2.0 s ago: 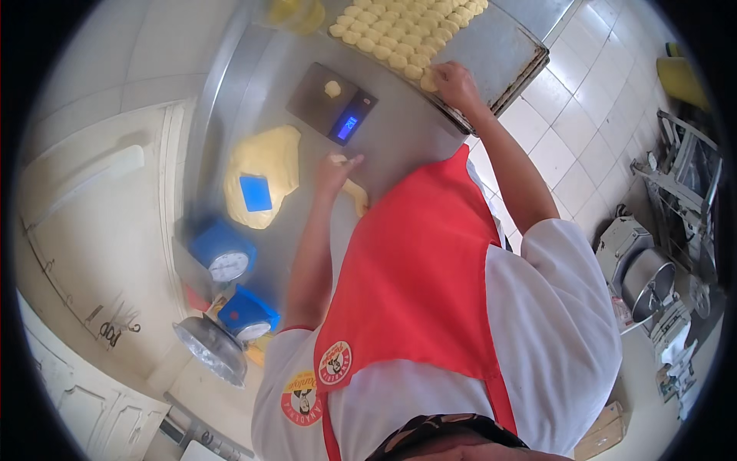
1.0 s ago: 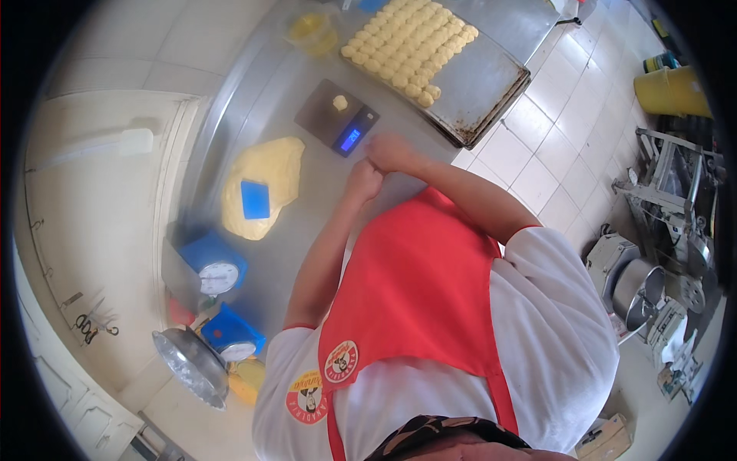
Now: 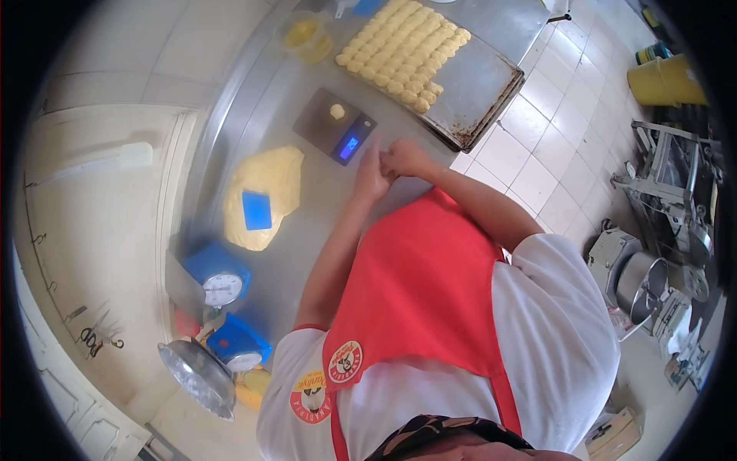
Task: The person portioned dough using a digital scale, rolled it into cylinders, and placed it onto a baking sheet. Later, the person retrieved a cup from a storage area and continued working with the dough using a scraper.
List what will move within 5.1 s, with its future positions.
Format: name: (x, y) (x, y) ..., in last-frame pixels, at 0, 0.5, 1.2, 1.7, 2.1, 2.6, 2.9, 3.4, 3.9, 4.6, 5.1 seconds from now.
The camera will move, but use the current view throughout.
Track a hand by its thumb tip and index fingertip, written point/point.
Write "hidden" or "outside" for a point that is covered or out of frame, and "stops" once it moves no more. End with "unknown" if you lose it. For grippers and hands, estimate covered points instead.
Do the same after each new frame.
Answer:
short dough rope: (387, 171) (374, 188) (383, 167) (380, 182) (363, 192) (377, 171) (367, 178) (349, 190) (384, 159) (347, 174) (352, 168)
left hand: (395, 166)/(390, 149) (377, 166)/(371, 173) (394, 164)/(379, 137) (393, 155)/(390, 156) (376, 171)/(363, 175) (386, 172)/(372, 143) (388, 149)/(385, 137) (358, 162)/(351, 171) (395, 159)/(382, 129) (357, 154)/(359, 160) (367, 172)/(353, 162)
right hand: (382, 157)/(394, 160) (369, 158)/(377, 162) (385, 152)/(395, 158) (376, 148)/(389, 151) (447, 72)/(450, 64) (381, 170)/(396, 172) (370, 143)/(381, 148) (453, 66)/(450, 65) (384, 160)/(390, 163) (439, 88)/(430, 89) (459, 63)/(471, 65)

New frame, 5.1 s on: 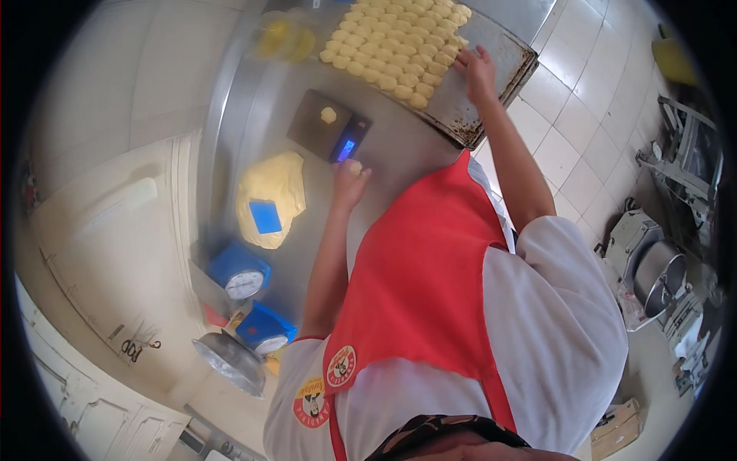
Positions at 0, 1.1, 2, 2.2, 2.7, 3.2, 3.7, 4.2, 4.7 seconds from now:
short dough rope: (354, 168) (339, 170) hidden hidden (317, 203) (335, 226) hidden hidden hidden
left hand: (370, 172)/(354, 161) (356, 165)/(349, 171) (381, 169)/(373, 158) (391, 172)/(388, 171) (327, 196)/(330, 210) (348, 217)/(346, 232) (348, 227)/(352, 226) (328, 232)/(331, 229) (308, 198)/(313, 203)
right hand: (460, 47)/(475, 45) (478, 33)/(473, 31) (363, 153)/(371, 155) (361, 151)/(373, 153) (479, 38)/(477, 29) (475, 26)/(482, 18) (441, 81)/(444, 66) (406, 133)/(404, 121) (277, 220)/(257, 217)

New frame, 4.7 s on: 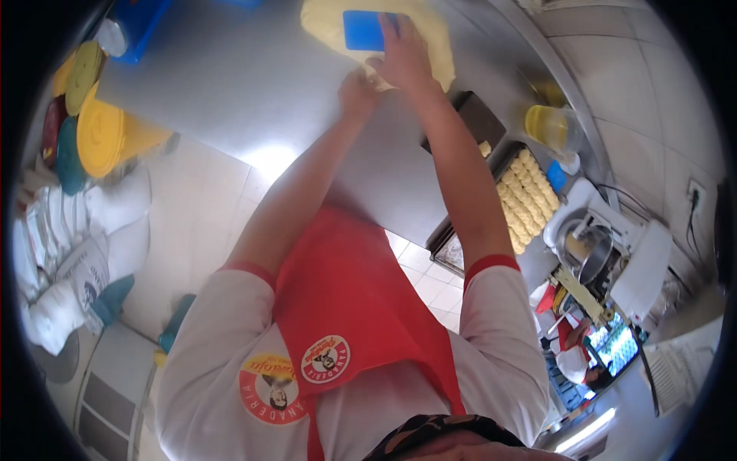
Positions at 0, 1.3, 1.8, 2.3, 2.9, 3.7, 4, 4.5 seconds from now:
blue plastic dough scraper: (368, 31) (440, 61) (395, 67) (376, 83) (402, 78) (397, 86) stops
long dough rope: hidden (410, 86) (379, 92) (376, 102) (378, 107) (346, 148) (302, 127) (313, 129)
left hand: (375, 78)/(362, 78) (375, 108)/(370, 87) (343, 115)/(343, 99) (360, 114)/(355, 88) (370, 126)/(374, 99) (325, 150)/(347, 133) (253, 117)/(273, 85) (289, 138)/(309, 113)
right hand: (372, 48)/(385, 20) (439, 67)/(441, 58) (403, 72)/(403, 62) (388, 89)/(389, 81) (411, 92)/(412, 81) (346, 164)/(369, 150) (339, 167)/(374, 153) (317, 156)/(346, 132)

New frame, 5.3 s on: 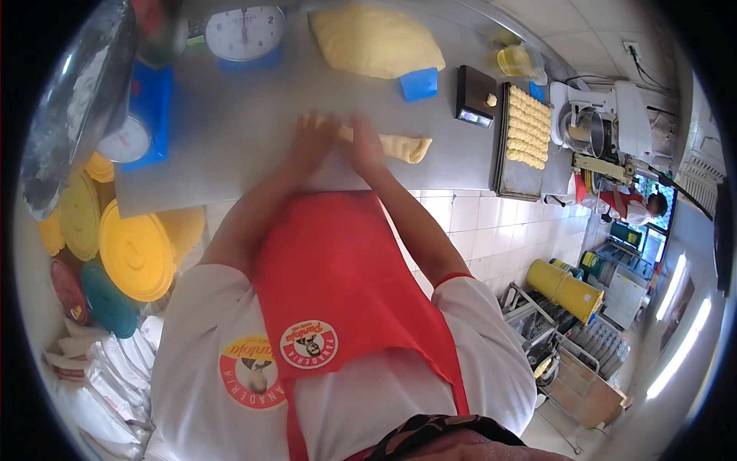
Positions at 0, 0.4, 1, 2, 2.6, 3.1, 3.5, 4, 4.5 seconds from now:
long dough rope: (378, 142) (375, 138) (362, 126) (371, 134) (386, 132) (373, 127) (369, 127) (366, 172) (377, 157)
left hand: (333, 140)/(337, 122) (365, 138)/(367, 112) (398, 139)/(406, 119) (432, 164)/(435, 153) (486, 162)/(471, 160) (439, 147)/(438, 138) (372, 140)/(365, 122) (386, 186)/(387, 163) (397, 169)/(390, 148)
right hand: (350, 138)/(355, 114) (384, 149)/(392, 134) (414, 153)/(417, 142) (429, 159)/(432, 145) (440, 178)/(435, 164) (454, 137)/(461, 124) (418, 141)/(429, 125) (396, 189)/(396, 169) (413, 160)/(413, 144)

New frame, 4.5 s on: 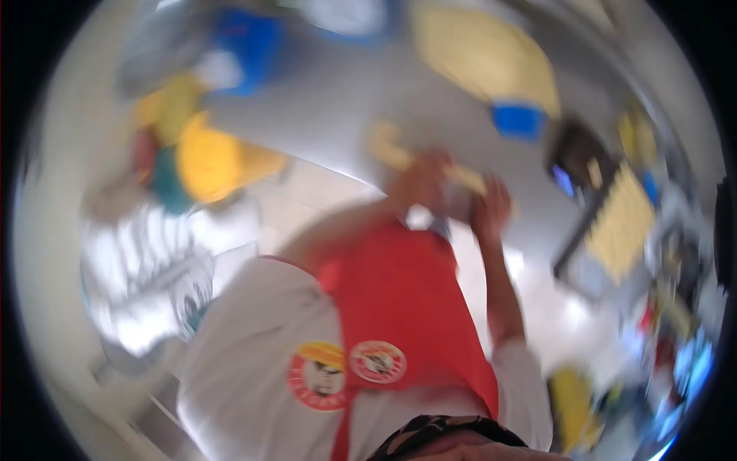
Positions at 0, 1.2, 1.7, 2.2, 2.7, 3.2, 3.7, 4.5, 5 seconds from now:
long dough rope: (449, 173) (479, 175) (474, 161) (459, 154) (464, 140) (464, 140) (483, 158) (458, 139) (455, 148)
left hand: (452, 195)/(454, 169) (465, 191)/(477, 168) (478, 161)/(484, 133) (457, 142)/(454, 124) (603, 117)/(608, 138) (539, 157)/(540, 171) (497, 168)/(497, 157) (533, 211)/(536, 201) (528, 220)/(526, 213)
right hand: (478, 194)/(486, 177) (541, 248)/(555, 239) (628, 161)/(635, 152) (624, 155)/(624, 150) (621, 166)/(615, 147) (549, 170)/(532, 169) (523, 214)/(536, 209) (550, 209)/(546, 207) (546, 209)/(543, 211)

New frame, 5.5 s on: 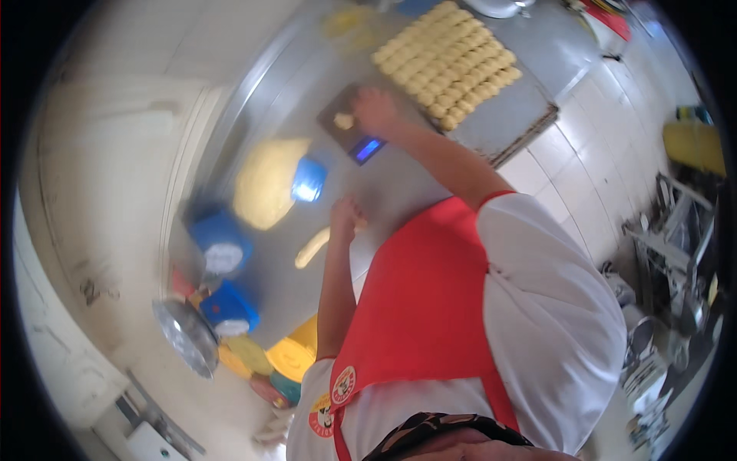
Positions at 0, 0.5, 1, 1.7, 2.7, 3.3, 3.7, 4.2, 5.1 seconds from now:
long dough rope: (318, 241) (323, 240) (318, 240) (321, 239) (327, 233) (328, 238) (343, 222) (316, 247) (361, 204)
small round dough piece: (446, 81) (526, 62) (523, 70) stops
left hand: (353, 192)/(352, 203) (355, 196)/(354, 206) (357, 194)/(345, 190) (391, 180)/(387, 177) (379, 203)/(367, 182) (413, 182)/(409, 183) (341, 188)/(331, 186) (382, 187)/(376, 174) (372, 187)/(362, 167)
right hand: (359, 120)/(355, 108) (522, 64)/(525, 59) (524, 73)/(528, 71) (369, 162)/(380, 164) (387, 181)/(394, 178) (400, 170)/(411, 171) (468, 129)/(476, 120) (369, 178)/(380, 179) (431, 139)/(433, 143)

